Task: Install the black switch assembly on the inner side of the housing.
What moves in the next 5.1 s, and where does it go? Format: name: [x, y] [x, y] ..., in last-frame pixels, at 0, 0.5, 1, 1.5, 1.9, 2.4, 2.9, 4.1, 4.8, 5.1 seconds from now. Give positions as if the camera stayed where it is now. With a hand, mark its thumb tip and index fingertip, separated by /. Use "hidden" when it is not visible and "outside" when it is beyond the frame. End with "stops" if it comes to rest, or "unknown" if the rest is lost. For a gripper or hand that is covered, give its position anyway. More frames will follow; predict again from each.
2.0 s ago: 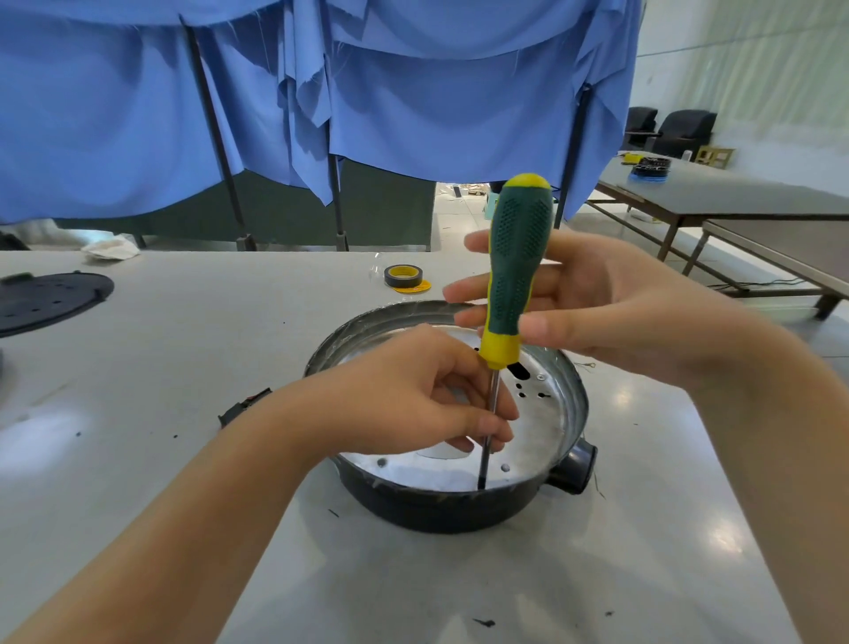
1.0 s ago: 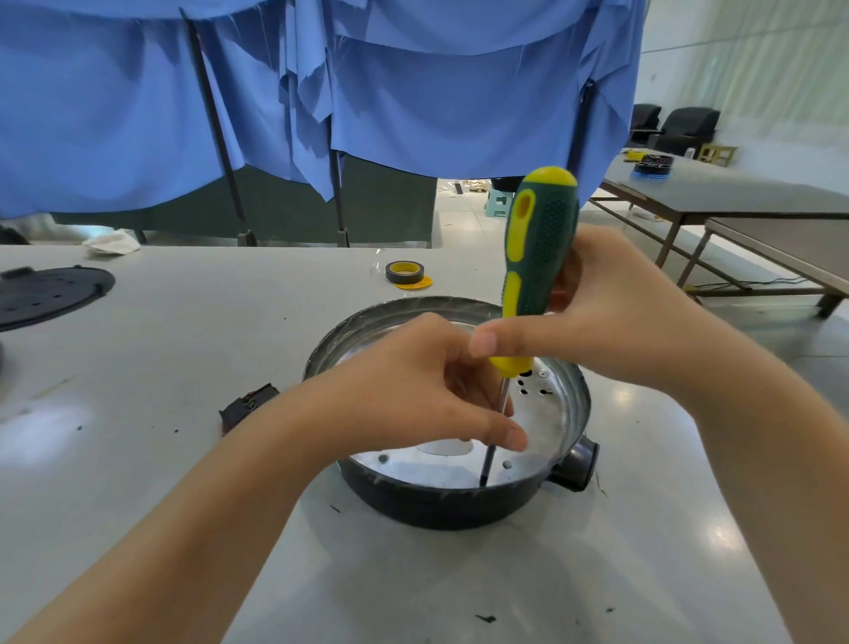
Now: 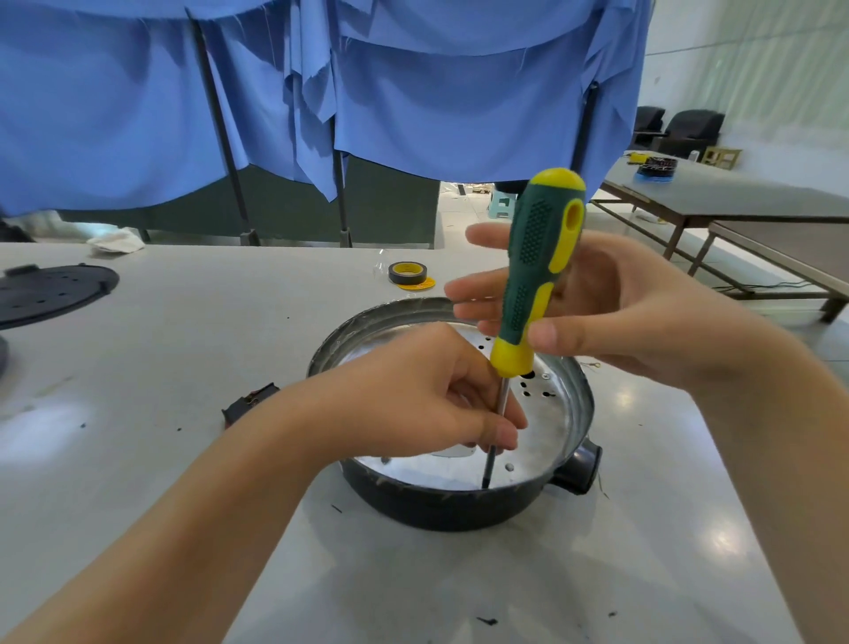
green and yellow screwdriver: [523, 312] [519, 307] [489, 315] [497, 313] [519, 317] [522, 317] [532, 317] [525, 314] [488, 320] [505, 319]
left hand: [517, 435]/[529, 427] [495, 423]/[533, 398] [525, 449]/[514, 441] [516, 448]/[513, 426] [514, 455]/[508, 448] [497, 451]/[520, 443] [493, 498]/[482, 473] [488, 487]/[465, 484] [495, 484]/[470, 479] [496, 480]/[471, 477]
right hand: [532, 346]/[468, 253] [473, 351]/[479, 283] [481, 352]/[471, 272] [494, 324]/[461, 231] [517, 322]/[480, 233] [485, 342]/[508, 240] [526, 318]/[477, 238] [514, 212]/[549, 181] [427, 208]/[482, 208] [463, 203]/[493, 239]

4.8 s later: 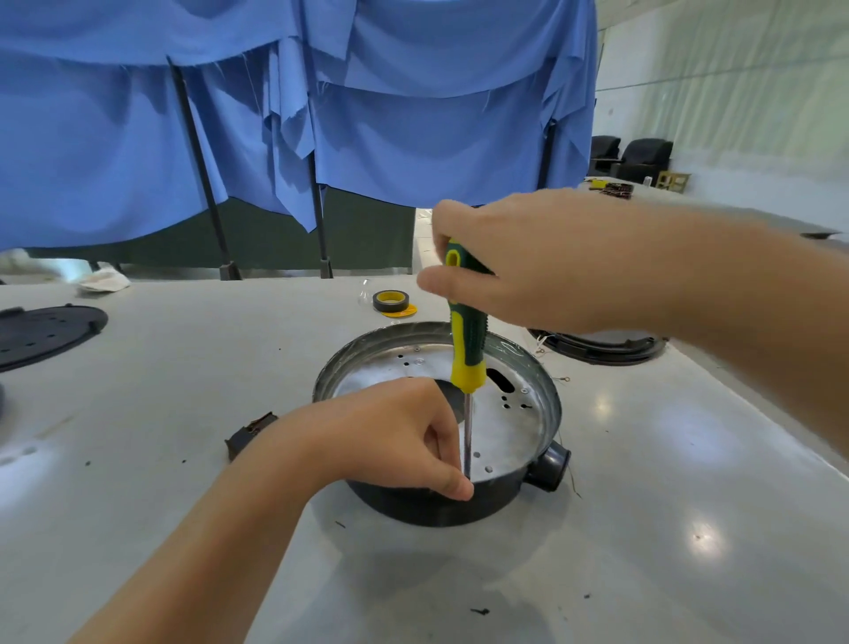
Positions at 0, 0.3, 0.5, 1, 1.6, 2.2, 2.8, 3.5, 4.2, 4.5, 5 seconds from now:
green and yellow screwdriver: [468, 348] [479, 347] [494, 342] [485, 348] [478, 350] [488, 350] [613, 377] [596, 463] [581, 471] stops
left hand: [481, 484]/[460, 482] [482, 481]/[461, 480] [483, 480]/[461, 482] [482, 479]/[461, 481] [486, 480]/[463, 480] [507, 475]/[483, 476] [424, 488]/[429, 497] [544, 466]/[524, 468] [311, 395]/[316, 397] [286, 466]/[279, 467] [274, 469]/[262, 467]
right hand: [416, 261]/[459, 257] [444, 255]/[469, 282] [468, 221]/[539, 256] [460, 274]/[485, 277] [442, 268]/[480, 272] [441, 283]/[464, 297] [552, 288]/[576, 307] [556, 384]/[571, 404] [575, 370]/[575, 358] [456, 423]/[452, 436] [441, 442]/[450, 472]

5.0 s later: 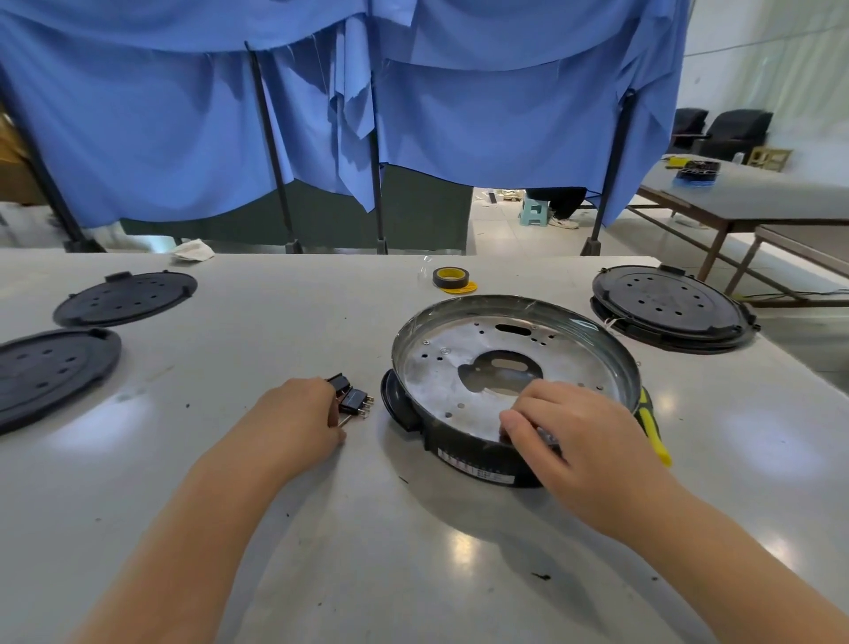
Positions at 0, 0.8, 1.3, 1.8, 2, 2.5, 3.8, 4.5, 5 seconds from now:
round black housing with metal inner plate: [513, 388] [513, 388] [512, 389] [516, 387] [516, 387] [516, 387] [479, 362] stops
long silver screw: hidden [400, 474] [448, 484] [493, 379] [499, 380] [470, 376] [452, 345] stops
left hand: [343, 424]/[333, 421] [393, 480]/[390, 475] [440, 492]/[437, 495] [491, 408]/[500, 412] [496, 406]/[503, 410] [472, 383]/[467, 388] [455, 375]/[449, 360] [459, 372]/[454, 361] [461, 374]/[456, 362]
right hand: [509, 408]/[513, 440] [514, 406]/[520, 442] [513, 406]/[506, 426] [493, 412]/[498, 394] [503, 413]/[498, 394] [502, 422]/[496, 415] [439, 478]/[436, 485] [472, 455]/[467, 451] [473, 452]/[458, 445]

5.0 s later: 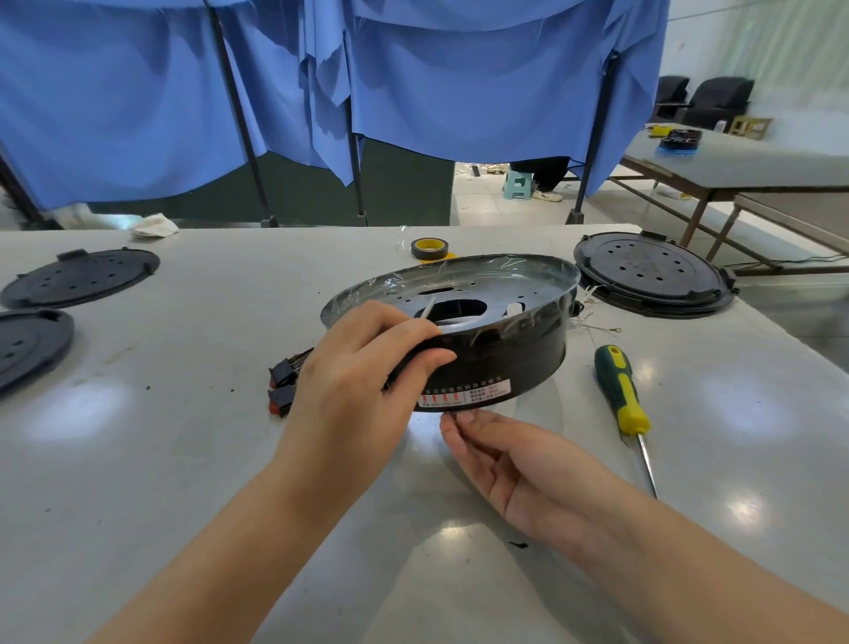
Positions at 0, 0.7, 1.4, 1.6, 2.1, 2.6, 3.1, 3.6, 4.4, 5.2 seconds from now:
round black housing with metal inner plate: [454, 332] [453, 332] [463, 345] [461, 345] [477, 340] [474, 334] [474, 337] [473, 337] [477, 350] [479, 351]
long silver screw: [428, 308] [427, 308] [468, 367] [462, 370] [455, 338] [451, 405] [455, 419] [456, 424] hidden hidden
left hand: [433, 342]/[428, 330] [434, 342]/[429, 332] [469, 391]/[469, 389] [457, 392]/[465, 394] [442, 339]/[453, 340] [446, 388]/[461, 385] [461, 404]/[467, 404] [450, 400]/[458, 412] [482, 445]/[469, 429] [485, 374]/[461, 408]
right hand: [449, 424]/[433, 418] [445, 426]/[433, 422] [486, 401]/[427, 432] [496, 361]/[423, 426] [476, 424]/[453, 437] [473, 442]/[469, 453] [475, 439]/[467, 450] [475, 442]/[466, 448] [493, 381]/[473, 427] [528, 373]/[477, 422]

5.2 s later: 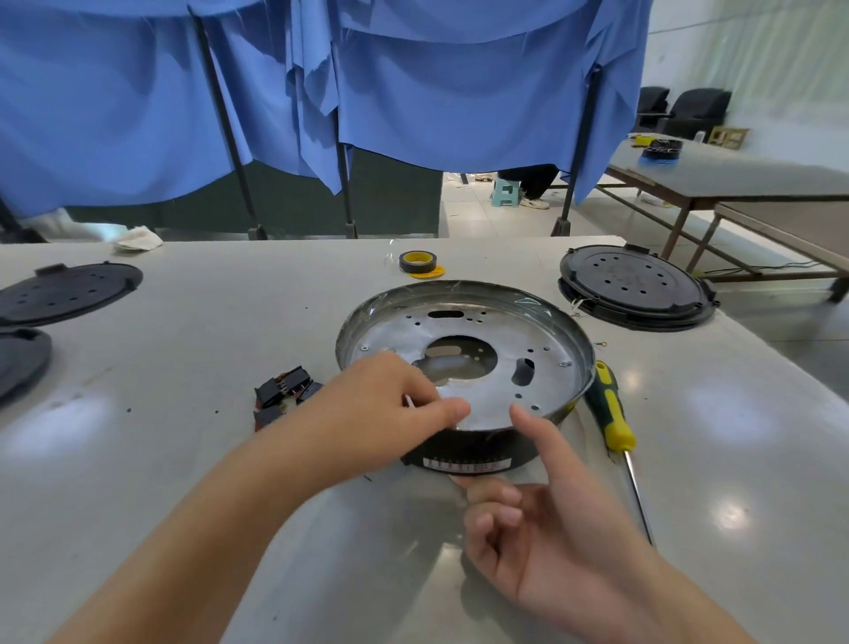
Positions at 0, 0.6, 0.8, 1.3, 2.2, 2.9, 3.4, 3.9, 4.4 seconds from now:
left hand: [472, 398]/[449, 431] [469, 412]/[472, 417] [462, 411]/[474, 422] [470, 406]/[465, 415] [463, 406]/[446, 410] [468, 405]/[445, 409] [459, 411]/[444, 410] [458, 416]/[472, 427] [470, 409]/[447, 412]
right hand: [514, 397]/[464, 445] [513, 399]/[464, 453] [514, 402]/[462, 453] [514, 406]/[455, 453] [515, 407]/[452, 449] [514, 409]/[444, 455] [515, 409]/[449, 454] [512, 409]/[450, 455] [512, 411]/[442, 455]

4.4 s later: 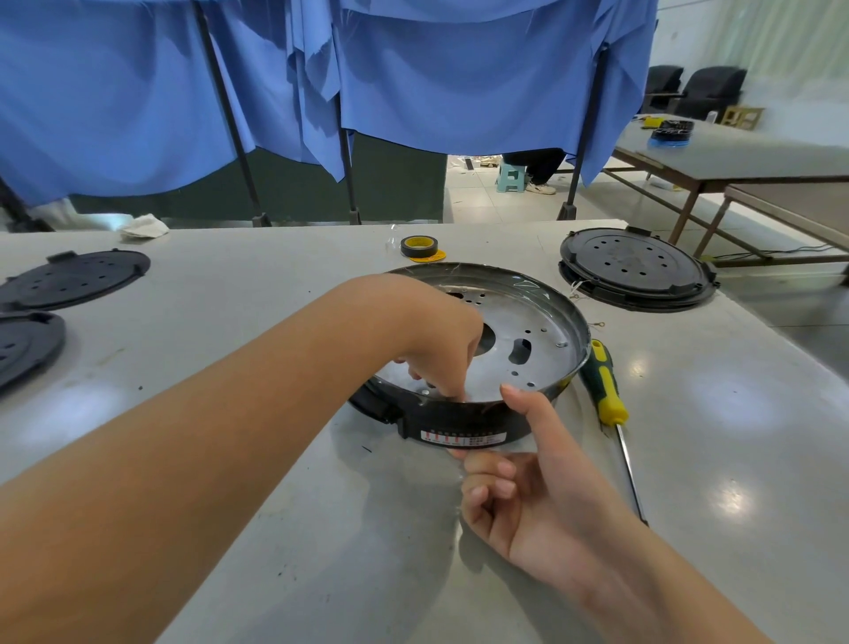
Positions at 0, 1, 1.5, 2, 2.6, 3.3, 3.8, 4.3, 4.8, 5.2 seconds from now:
left hand: [465, 385]/[443, 388] [457, 392]/[452, 394] [459, 394]/[447, 391] [465, 394]/[440, 391] [455, 383]/[428, 383] [481, 380]/[467, 386] [460, 425]/[463, 408] [456, 424]/[458, 419] [463, 437]/[461, 430] [459, 439]/[458, 429]
right hand: [503, 384]/[437, 428] [504, 383]/[443, 428] [502, 384]/[440, 428] [502, 382]/[433, 426] [504, 382]/[434, 424] [501, 379]/[434, 425] [504, 379]/[446, 418] [513, 392]/[450, 424] [580, 418]/[585, 429] [581, 397]/[615, 379]

